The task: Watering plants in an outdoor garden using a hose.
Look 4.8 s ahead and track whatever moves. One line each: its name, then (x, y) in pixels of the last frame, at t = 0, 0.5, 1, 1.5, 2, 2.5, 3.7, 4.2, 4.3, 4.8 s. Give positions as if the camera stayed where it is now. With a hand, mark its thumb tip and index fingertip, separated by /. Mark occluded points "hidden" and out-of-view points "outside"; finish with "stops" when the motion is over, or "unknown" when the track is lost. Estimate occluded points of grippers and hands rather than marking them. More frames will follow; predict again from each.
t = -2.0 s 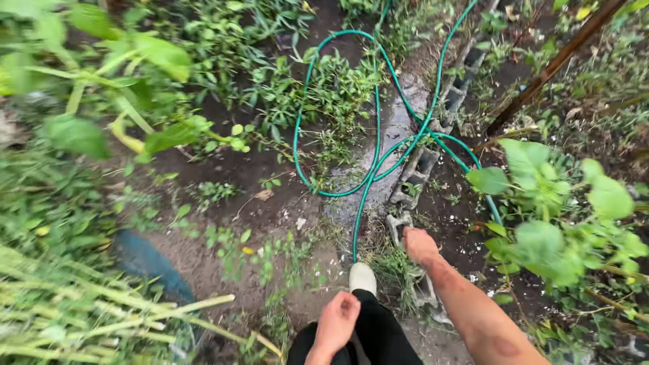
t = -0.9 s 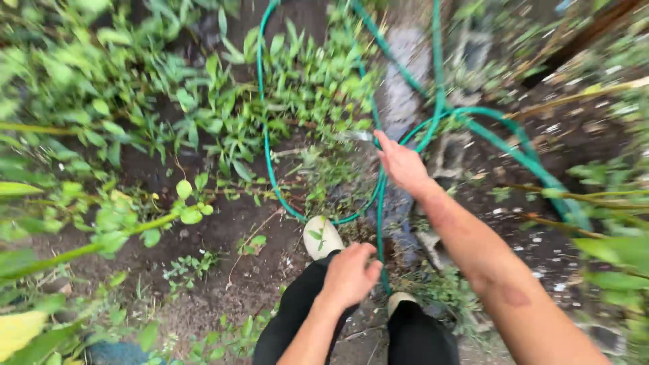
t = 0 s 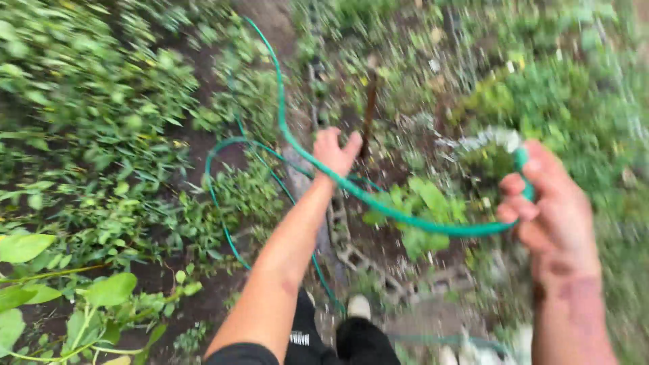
green garden hose: (350, 188) (366, 201) (287, 198) (281, 105) (332, 54) (299, 14) outside outside outside outside
left hand: (359, 141)/(334, 130) (291, 155)/(264, 133) (191, 143)/(157, 153) (147, 50)/(153, 35) outside outside outside unknown
right hand: (534, 161)/(528, 148) (547, 197)/(553, 186) (466, 144)/(469, 146) (443, 78)/(443, 80) unknown

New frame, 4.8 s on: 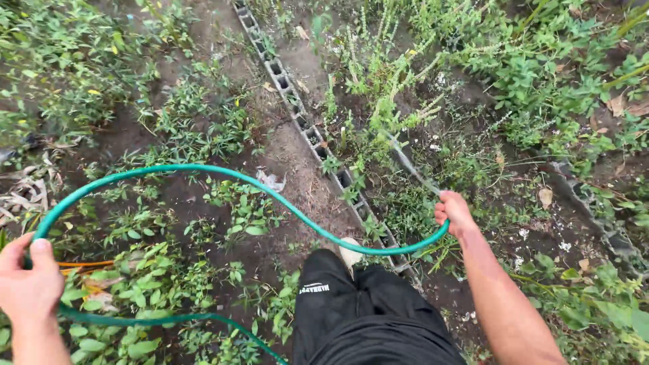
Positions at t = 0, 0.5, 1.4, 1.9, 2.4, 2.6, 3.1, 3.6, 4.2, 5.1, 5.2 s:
green garden hose: (253, 181) (265, 152) (307, 170) (327, 198) (333, 209) (334, 210) (332, 211) (312, 214) (297, 204) (246, 212) (244, 206)
left hand: (39, 248)/(36, 244) (123, 180)/(118, 177) (192, 164)/(188, 160) (206, 173)/(201, 168) (215, 178)/(206, 175) (218, 177)/(208, 177) (218, 186)/(204, 192) (200, 197)/(191, 196) (168, 233)/(156, 236) (141, 273)/(135, 281) (141, 269)/(135, 278)
right hand: (444, 193)/(446, 196) (417, 183)/(419, 186) (430, 228)/(434, 230) (459, 284)/(462, 285) (472, 289)/(476, 290) (477, 293)/(482, 295) (477, 292)/(484, 294) (451, 283)/(454, 284) (455, 246)/(459, 243) (379, 195)/(380, 196) (373, 179)/(375, 181)

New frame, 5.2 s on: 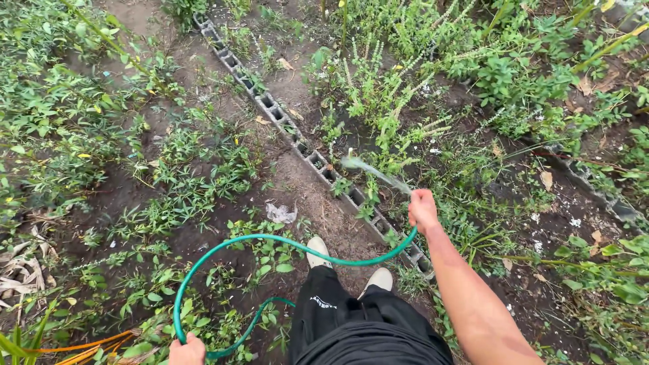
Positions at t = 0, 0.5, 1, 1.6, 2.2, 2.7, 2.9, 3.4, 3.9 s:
green garden hose: (289, 241) (291, 215) (299, 205) (318, 216) (334, 217) (341, 221) (334, 220) (334, 202) (339, 193)
left hand: (191, 329)/(185, 341) (195, 320)/(190, 329) (205, 303)/(200, 311) (220, 296)/(214, 303) (228, 291)/(219, 294) (232, 285)/(225, 289) (232, 283)/(226, 289) (218, 280)/(212, 285) (225, 279)/(217, 282)
right hand: (414, 192)/(415, 193) (424, 146)/(425, 143) (438, 141)/(439, 139) (465, 171)/(467, 170) (485, 183)/(486, 181) (501, 204)/(503, 203) (476, 199)/(479, 199) (486, 134)/(486, 131) (487, 94)/(489, 90)

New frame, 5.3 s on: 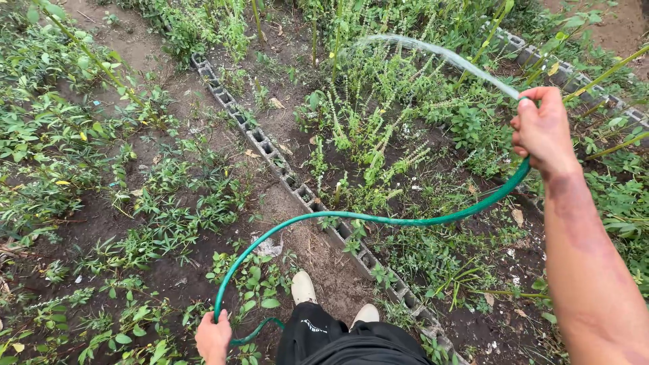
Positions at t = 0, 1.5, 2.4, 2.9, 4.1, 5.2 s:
green garden hose: (355, 215) (357, 225) (379, 233) (390, 243) (400, 246) (410, 244)
left hand: (223, 311)/(217, 315) (224, 301)/(219, 306) (235, 297)/(229, 300) (243, 296)/(237, 299) (250, 289)/(242, 291) (257, 273)/(249, 272)
right hand: (521, 101)/(523, 98) (515, 146)/(514, 145) (562, 163)/(564, 161) (580, 190)/(583, 189) (592, 198)/(595, 193) (621, 235)/(622, 231)

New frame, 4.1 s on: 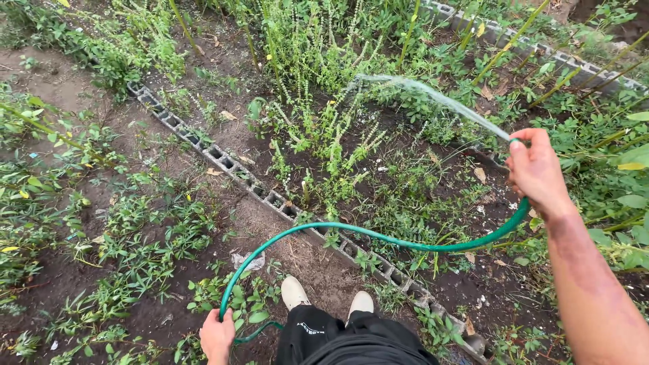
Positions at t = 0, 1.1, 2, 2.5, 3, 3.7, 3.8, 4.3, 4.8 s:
green garden hose: (360, 230) (370, 226) (373, 264) (393, 270) (405, 264) (391, 231) (403, 214) (396, 225) (411, 224)
left hand: (229, 309)/(222, 313) (234, 291)/(226, 292) unknown
right hand: (511, 145)/(513, 140) (543, 173)/(544, 169) (599, 304)/(604, 304) outside outside (568, 134)/(573, 131) (565, 124)/(573, 121) (598, 142)/(601, 140) (638, 160)/(641, 159)

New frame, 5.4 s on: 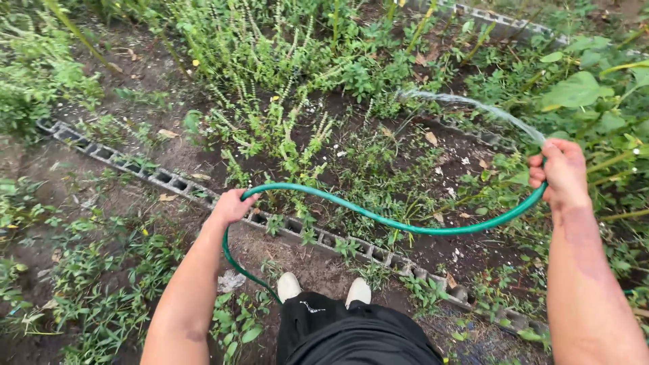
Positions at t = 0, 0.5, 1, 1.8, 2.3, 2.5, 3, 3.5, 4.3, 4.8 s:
green garden hose: (370, 214) (339, 234) (343, 227) (334, 227) (308, 243) (305, 238) (306, 233) (352, 230) (370, 229) (365, 227)
left hand: (258, 197)/(251, 201) (243, 209)/(236, 209) (248, 205)/(239, 202) (243, 205)/(236, 206) (229, 218)/(226, 216) (223, 219)/(218, 221) (222, 204)/(214, 198) (268, 187)/(264, 188) (297, 181)/(293, 182) (290, 180)/(287, 179)
right hand: (543, 144)/(542, 145) (488, 172)/(491, 171) (491, 172)/(493, 170) (474, 164)/(476, 164) (417, 175)/(417, 174) (404, 169)/(404, 168) (415, 165)/(414, 163) (516, 211)/(519, 209) (551, 244)/(552, 243) (546, 231)/(549, 229)

